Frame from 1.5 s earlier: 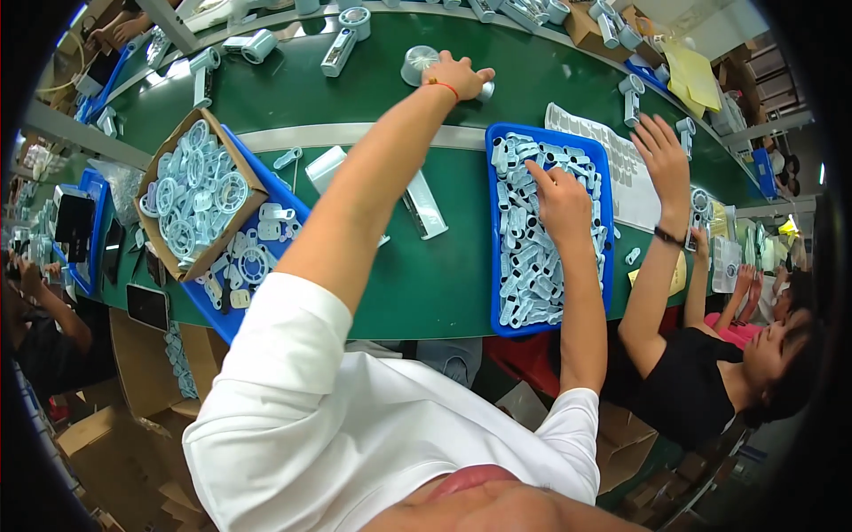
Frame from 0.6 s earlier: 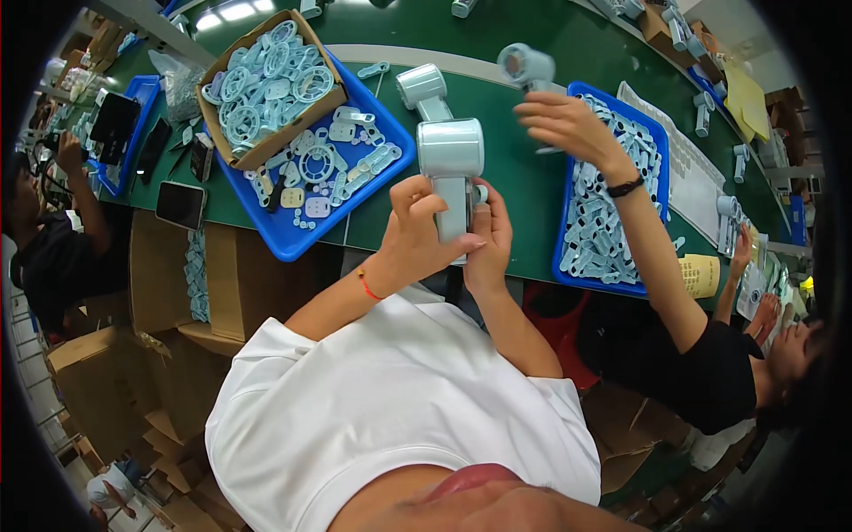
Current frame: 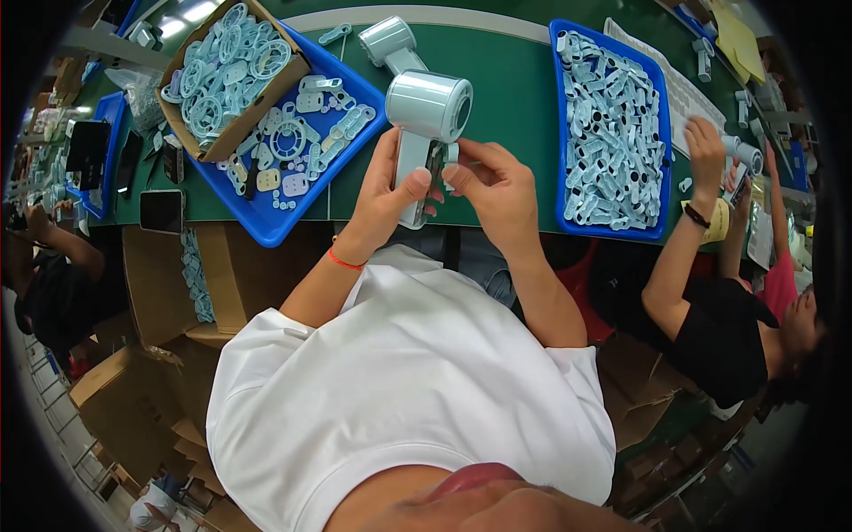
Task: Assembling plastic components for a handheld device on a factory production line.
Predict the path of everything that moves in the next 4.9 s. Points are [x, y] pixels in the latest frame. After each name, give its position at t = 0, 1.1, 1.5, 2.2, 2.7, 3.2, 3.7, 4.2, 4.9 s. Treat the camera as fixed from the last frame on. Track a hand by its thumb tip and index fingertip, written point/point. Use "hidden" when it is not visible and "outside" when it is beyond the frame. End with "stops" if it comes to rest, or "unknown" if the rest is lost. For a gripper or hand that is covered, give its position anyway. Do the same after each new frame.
light blue handheld fan: [423, 137] [442, 140] [436, 142] [461, 142] [521, 173] [499, 203] [488, 231] [491, 180] [465, 174]
light blue handheld fan: hidden hidden hidden hidden outside outside outside [513, 7] [513, 7]
small light blue oblong cover plate: [451, 165] [455, 176] [447, 174] [482, 174] hidden hidden hidden hidden hidden
left hand: [428, 172]/[424, 131] [459, 198]/[433, 134] [446, 195]/[432, 152] [444, 194]/[441, 136] [419, 186]/[439, 175] outside outside outside [473, 134]/[501, 90]
right hand: [447, 172]/[449, 141] [457, 170]/[460, 159] [447, 170]/[454, 164] [454, 194]/[458, 135] [477, 182]/[494, 152] [476, 178]/[478, 171] [467, 187]/[472, 172] [463, 196]/[481, 162] [486, 215]/[503, 163]

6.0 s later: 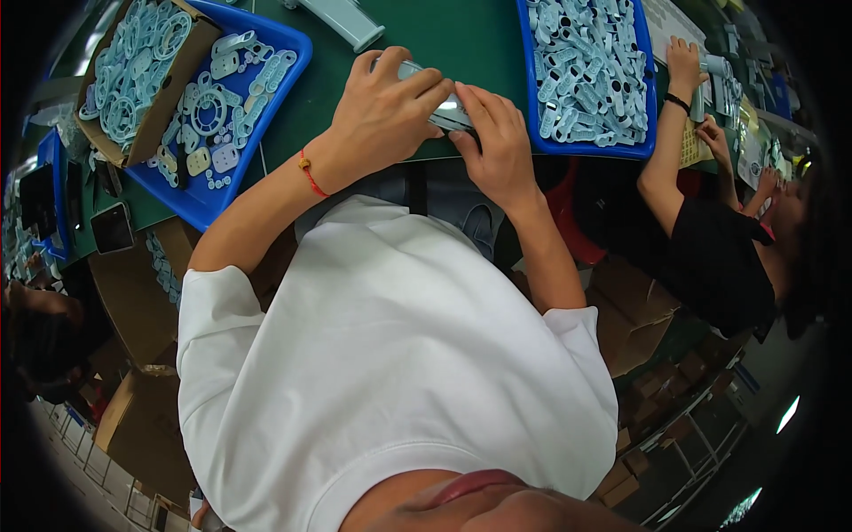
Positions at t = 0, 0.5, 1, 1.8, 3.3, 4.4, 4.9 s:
light blue handheld fan: [437, 101] [437, 90] [456, 2] outside outside hidden hidden
light blue handheld fan: hidden hidden hidden outside outside [402, 83] [411, 91]
small light blue oblong cover plate: hidden [454, 118] [470, 61] hidden hidden hidden hidden
small light blue oblong cover plate: hidden hidden hidden hidden [563, 3] [434, 129] [422, 124]
left hand: [432, 122]/[445, 87] [434, 105]/[434, 54] [468, 94]/[437, 38] outside unknown
right hand: [452, 132]/[458, 90] [459, 132]/[468, 86] [447, 114]/[441, 52] [555, 70]/[554, 49] [553, 9]/outside [433, 136]/[434, 106] [424, 125]/[434, 112]

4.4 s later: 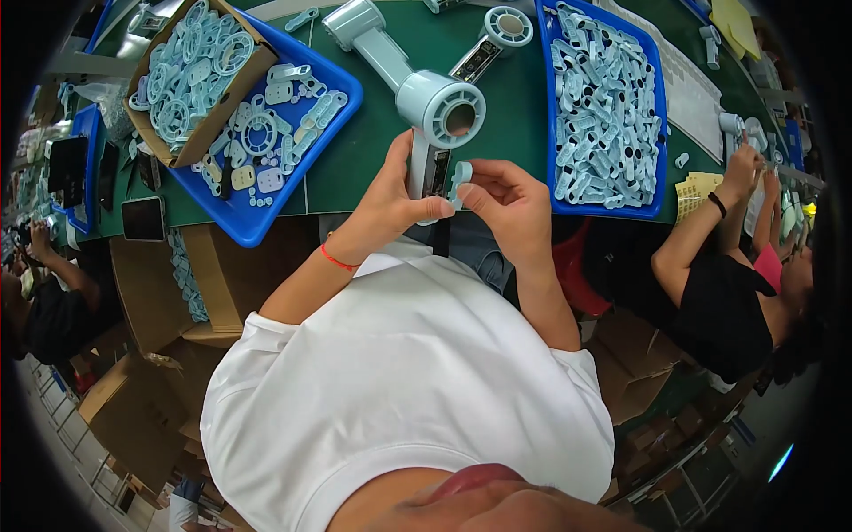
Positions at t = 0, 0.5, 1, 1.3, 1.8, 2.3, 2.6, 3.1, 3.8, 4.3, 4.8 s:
light blue handheld fan: [435, 136] [442, 142] [445, 144] [443, 146] [533, 198] [411, 164] [434, 179] [428, 178] [446, 123] outside outside
small light blue oblong cover plate: [461, 184] [449, 174] [446, 172] [445, 169] hidden hidden hidden hidden [474, 153] outside outside
left hand: [455, 206]/[434, 131] [450, 204]/[421, 129] [446, 200]/[422, 135] [445, 195]/[431, 151] [399, 184]/[395, 128] [451, 234]/[472, 232] [434, 200]/[445, 155] [432, 196]/[442, 160] [426, 162]/[416, 122] outside outside
right hand: [459, 190]/[463, 163] [452, 179]/[462, 167] [449, 172]/[461, 168] [444, 164]/[452, 150] [462, 193]/[479, 159] [433, 182]/[438, 139] [455, 201]/[451, 154] [453, 197]/[454, 161] [467, 193]/[443, 149] [555, 140]/[566, 109] [582, 150]/[584, 131]

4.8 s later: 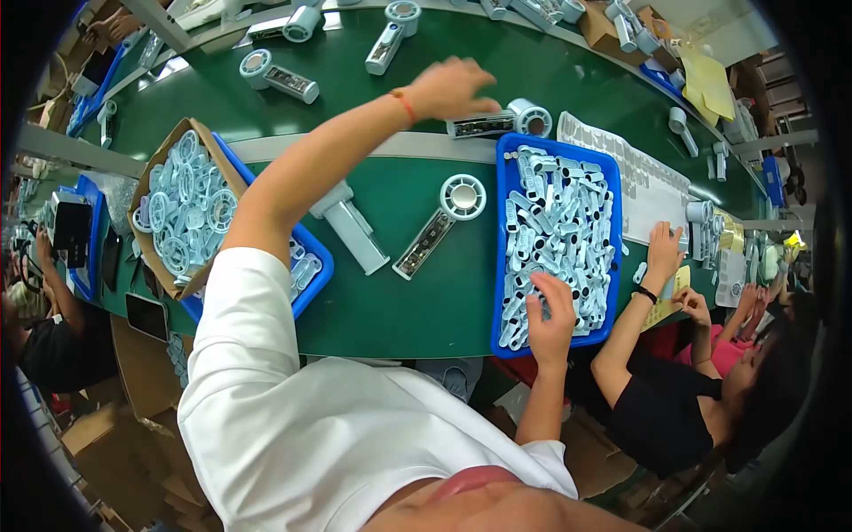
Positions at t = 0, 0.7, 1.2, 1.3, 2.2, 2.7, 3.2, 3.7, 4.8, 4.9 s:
light blue handheld fan: [276, 76] [276, 76] [329, 88] [343, 120] [391, 125] stops
light blue handheld fan: [288, 25] [288, 25] [288, 25] [288, 25] [271, 120] [396, 306] [397, 307] [398, 305] [391, 315] [389, 315]
small light blue oblong cover plate: hidden hidden [537, 216] [538, 217] [470, 275] [415, 314] [413, 314] [410, 315] [406, 323] [403, 322]
left hand: [485, 100]/[472, 78] [405, 127]/[377, 121] [330, 100]/[345, 99] [344, 131]/[356, 131] [292, 91]/[296, 71] [420, 345]/[389, 270] [416, 340]/[386, 274] [412, 332]/[386, 277] [407, 342]/[382, 289] [406, 344]/[385, 287]
right hand: [530, 294]/[533, 276] [528, 186]/[532, 170] [534, 221]/[537, 206] [535, 224]/[539, 206] [472, 278]/[475, 249] [411, 320]/[417, 297] [413, 315]/[421, 298] [411, 316]/[418, 304] [405, 318]/[408, 309] [402, 321]/[406, 307]

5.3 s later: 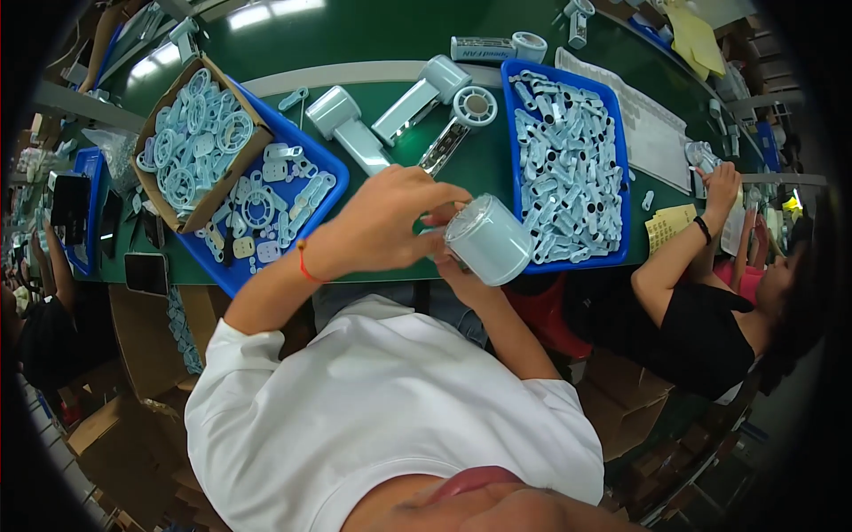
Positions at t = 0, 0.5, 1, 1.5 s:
light blue handheld fan: [501, 49] [527, 50] [395, 68] [391, 119]
light blue handheld fan: [482, 238] [490, 247] [494, 203] [442, 212]
left hand: [441, 241]/[462, 193] [489, 51]/[500, 45] [387, 101]/[368, 87] [414, 241]/[392, 203]
right hand: [432, 252]/[456, 207] [450, 253]/[454, 231] [465, 242]/[471, 191] [438, 263]/[444, 206]

